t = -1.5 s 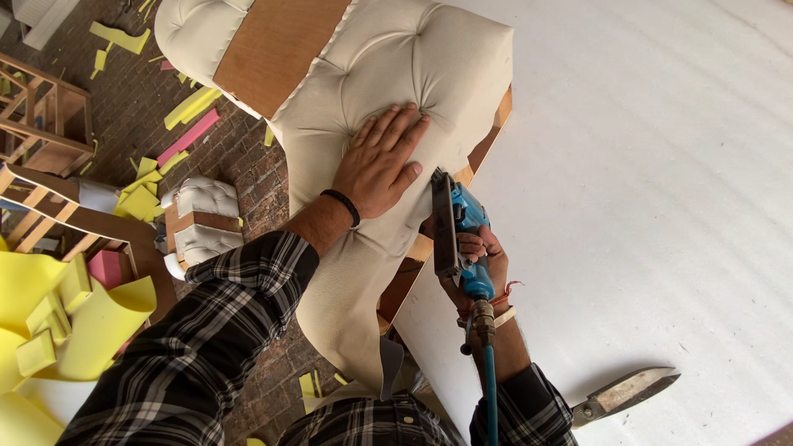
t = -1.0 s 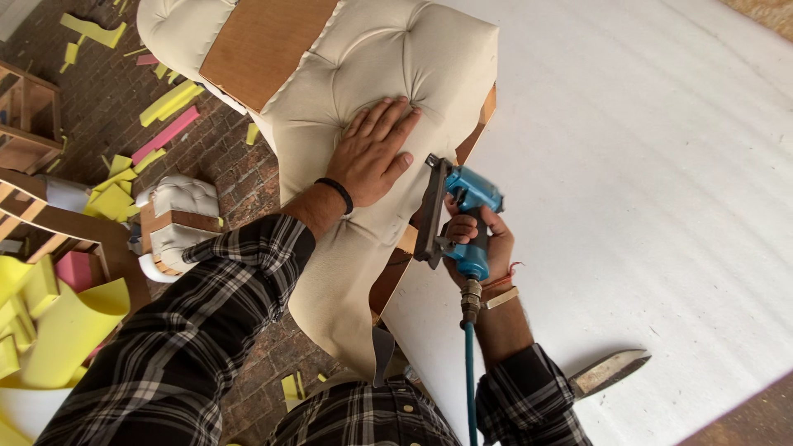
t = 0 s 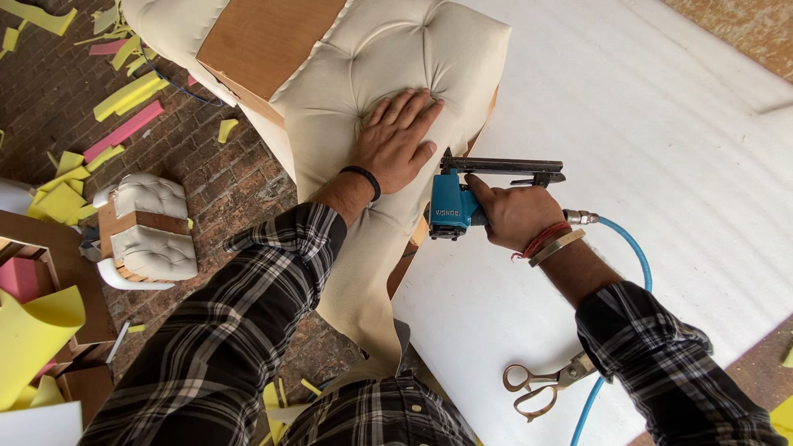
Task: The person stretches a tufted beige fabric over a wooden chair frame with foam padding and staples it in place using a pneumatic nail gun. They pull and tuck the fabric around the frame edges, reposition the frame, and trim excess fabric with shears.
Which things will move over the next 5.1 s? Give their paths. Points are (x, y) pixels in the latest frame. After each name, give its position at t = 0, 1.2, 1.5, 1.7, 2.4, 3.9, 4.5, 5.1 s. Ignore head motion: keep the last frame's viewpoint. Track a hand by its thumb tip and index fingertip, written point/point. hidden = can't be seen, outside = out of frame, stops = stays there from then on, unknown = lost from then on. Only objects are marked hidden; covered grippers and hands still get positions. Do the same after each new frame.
blue pneumatic staple gun: (477, 198) (524, 234) (546, 175) (551, 126) (527, 107) (508, 213) (471, 264) (471, 264)
padded wooden chair frame: (297, 74) (301, 52) (308, 44) (311, 41) (315, 36) (285, 87) (250, 110) (224, 122)
tufted beige fabric: (372, 149) (383, 133) (389, 99) (390, 93) (398, 84) (386, 112) (366, 159) (328, 188)
left hand: (431, 144)/(436, 100) (447, 130)/(445, 83) (482, 66)/(481, 19) (481, 74)/(489, 25) (480, 76)/(493, 28) (476, 73)/(474, 64) (368, 243)/(374, 202) (294, 304)/(311, 253)
right hand: (495, 219)/(477, 180) (507, 261)/(526, 219) (526, 207)/(537, 187) (551, 160)/(543, 117) (526, 131)/(521, 109) (487, 247)/(509, 209) (456, 272)/(465, 255) (323, 325)/(351, 318)

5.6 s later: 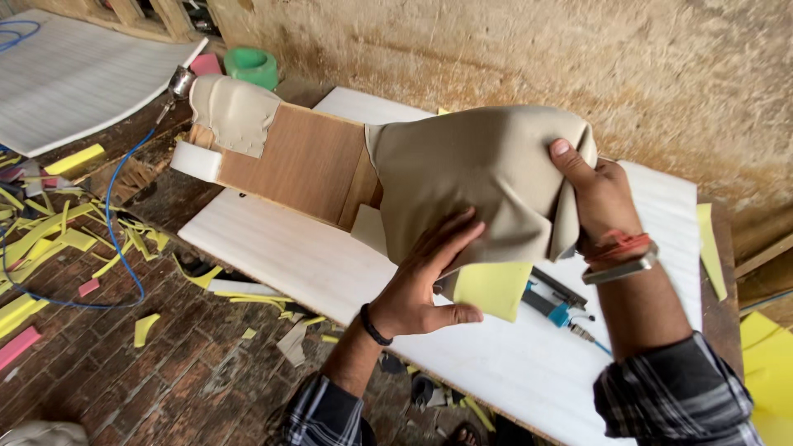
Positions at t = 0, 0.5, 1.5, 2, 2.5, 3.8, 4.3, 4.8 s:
blue pneumatic staple gun: (554, 301) (554, 301) (554, 301) (554, 301) (554, 301) (554, 301) (554, 301) (549, 319)
padded wooden chair frame: (359, 180) (376, 141) (369, 163) (366, 173) (393, 176) (392, 185) (382, 212) (393, 209)
tufted beige fabric: (483, 180) (500, 117) (525, 141) (526, 160) (550, 159) (506, 105) (513, 130) (517, 120)
left hand: (482, 316)/(482, 225) (446, 203)/(464, 169) (463, 197)/(464, 197) (481, 68)/(509, 90) (567, 120)/(607, 103) (507, 151)/(534, 110) (501, 152)/(532, 118) (507, 142)/(534, 110)
right hand: (560, 146)/(544, 159) (474, 201)/(476, 136) (490, 218)/(478, 178) (493, 252)/(494, 206) (502, 210)/(528, 195) (504, 159)/(506, 137) (571, 264)/(602, 247) (523, 329)/(558, 298)

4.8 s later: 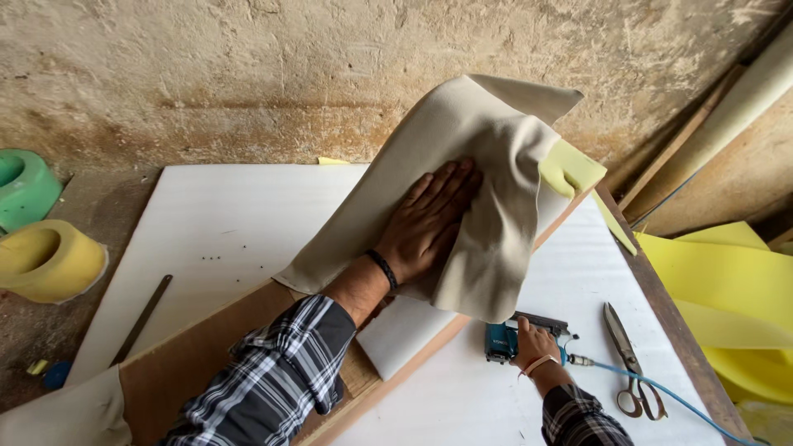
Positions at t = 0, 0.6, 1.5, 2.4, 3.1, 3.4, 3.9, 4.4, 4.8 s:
blue pneumatic staple gun: (520, 339) (613, 292) (525, 214) (428, 149) (409, 176) (438, 168) (437, 187) (397, 204) (394, 204)
padded wooden chair frame: (359, 359) (355, 373) (363, 382) (364, 396) (361, 392) (354, 375) (357, 354) (344, 328) (328, 364)
tufted beige fabric: (458, 192) (451, 203) (449, 203) (447, 203) (433, 207) (436, 198) (442, 209) (442, 208) (429, 207)
left hand: (459, 221)/(473, 175) (491, 312)/(502, 217) (486, 252)/(502, 246) (512, 267)/(516, 261) (481, 271)/(501, 261) (438, 255)/(451, 233) (455, 283)/(469, 272) (463, 284)/(476, 265) (414, 265)/(424, 250)
right hand: (505, 363)/(519, 316) (651, 354)/(681, 333) (584, 271)/(597, 287) (543, 218)/(578, 227) (513, 229)/(540, 243) (523, 220)/(544, 242) (525, 230)/(546, 245) (492, 245)/(514, 250) (485, 235)/(505, 257)

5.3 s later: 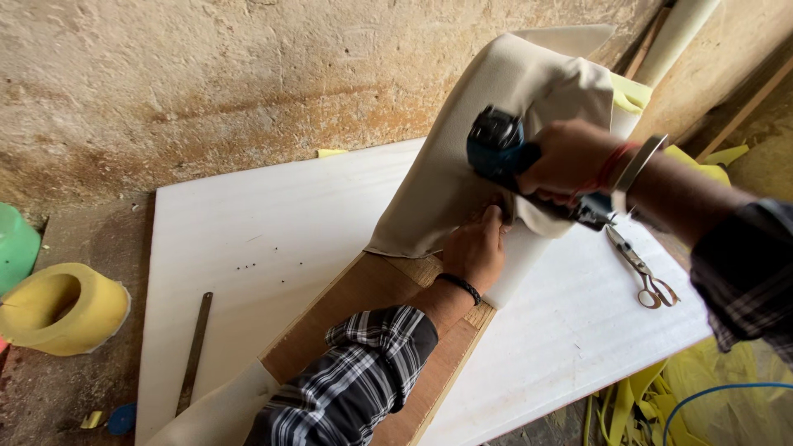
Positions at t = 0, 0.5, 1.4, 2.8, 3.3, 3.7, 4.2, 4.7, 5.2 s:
blue pneumatic staple gun: (506, 151) (480, 170) (454, 188) (618, 294) (553, 286) (547, 285) (639, 217) (621, 172) (643, 229)
padded wooden chair frame: (409, 285) (403, 289) (417, 316) (426, 280) (421, 272) (405, 277) (426, 299) (450, 291) (450, 303)
tufted beige fabric: (483, 142) (504, 133) (509, 129) (505, 138) (460, 120) (453, 124) (482, 121) (502, 129) (506, 132)
left hand: (502, 225)/(497, 221) (495, 232)/(495, 219) (439, 256)/(442, 239) (449, 172)/(397, 139) (455, 161)/(450, 129) (435, 147)/(437, 131) (448, 170)/(461, 151) (511, 124)/(498, 124) (504, 119)/(499, 123)
right hand: (526, 184)/(539, 190) (513, 198)/(531, 210) (487, 215)/(501, 227) (599, 306)/(603, 311) (544, 310)/(541, 269) (543, 303)/(543, 278) (636, 250)/(633, 230) (595, 211)/(604, 189) (614, 262)/(623, 255)

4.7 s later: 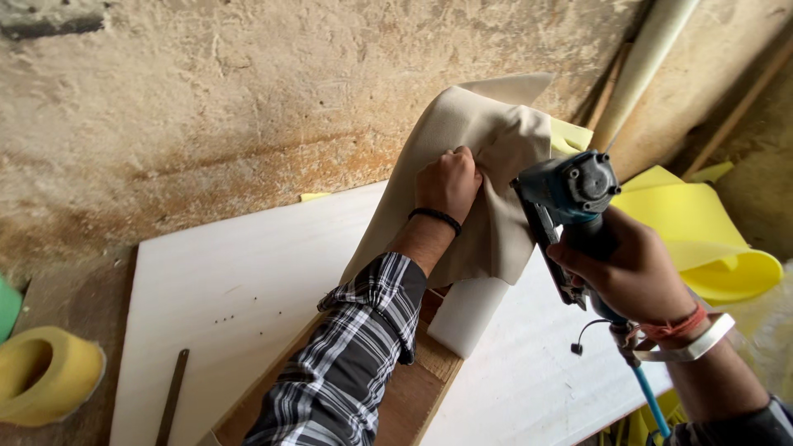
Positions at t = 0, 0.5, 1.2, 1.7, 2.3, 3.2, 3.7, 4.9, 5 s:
blue pneumatic staple gun: (572, 217) (605, 270) (596, 323) (555, 330) (549, 333) (549, 333) (549, 333) (527, 331) (528, 329)
padded wooden chair frame: (421, 341) (425, 352) (464, 351) (439, 335) (406, 331) (496, 342) (514, 338) (455, 349) (452, 341)
tufted beige fabric: (465, 173) (472, 173) (457, 203) (454, 159) (435, 168) (542, 177) (559, 173) (506, 181) (507, 177)
left hand: (476, 166)/(463, 167) (472, 160)/(467, 164) (599, 284)/(596, 264) (525, 169)/(508, 142) (513, 144)/(494, 140) (634, 208)/(558, 187) (643, 215)/(621, 186) (551, 222)/(522, 170) (551, 218)/(523, 166)
right hand: (556, 254)/(563, 230) (583, 303)/(593, 295) (590, 345)/(587, 316) (538, 325)/(535, 313) (497, 188)/(482, 168) (601, 165)/(587, 205) (616, 183)/(636, 208) (535, 367)/(525, 337) (527, 356)/(522, 329)

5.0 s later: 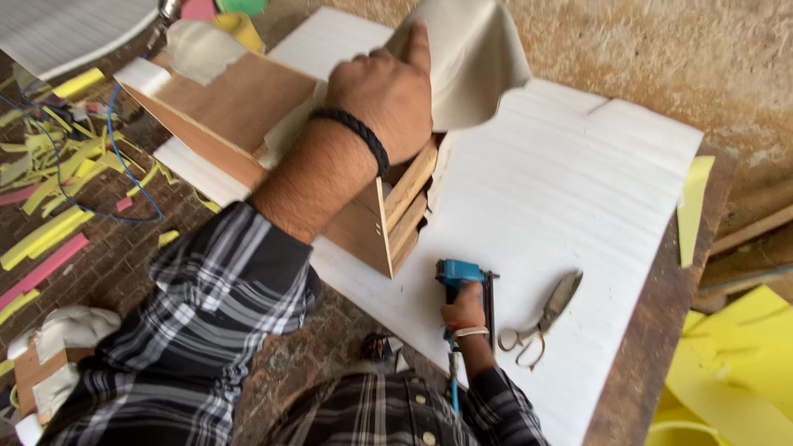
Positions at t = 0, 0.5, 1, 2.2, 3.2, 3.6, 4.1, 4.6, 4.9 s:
blue pneumatic staple gun: (465, 285) (524, 154) (511, 147) (483, 275) (307, 325) stops
padded wooden chair frame: (279, 130) (288, 132) (280, 129) (291, 131) (280, 165) (301, 177) (312, 164) (321, 150) (299, 175)
tufted beige fabric: (458, 62) (438, 49) (434, 46) (441, 66) (446, 115) (457, 198) (427, 294) (479, 218) (462, 152)
left hand: (410, 103)/(411, 21) (407, 104)/(411, 26) (399, 118)/(408, 28) (407, 132)/(416, 45) (330, 217)/(318, 160) (263, 197)/(267, 202) (296, 179)/(303, 174) (313, 157)/(310, 151) (301, 169)/(311, 145)
right hand: (442, 299)/(464, 283) (494, 178)/(498, 162) (485, 171)/(483, 149) (472, 296)/(483, 269) (488, 204)/(492, 185) (486, 384)/(495, 352) (252, 418)/(282, 386) (331, 334)/(351, 293) (447, 222)/(439, 204)

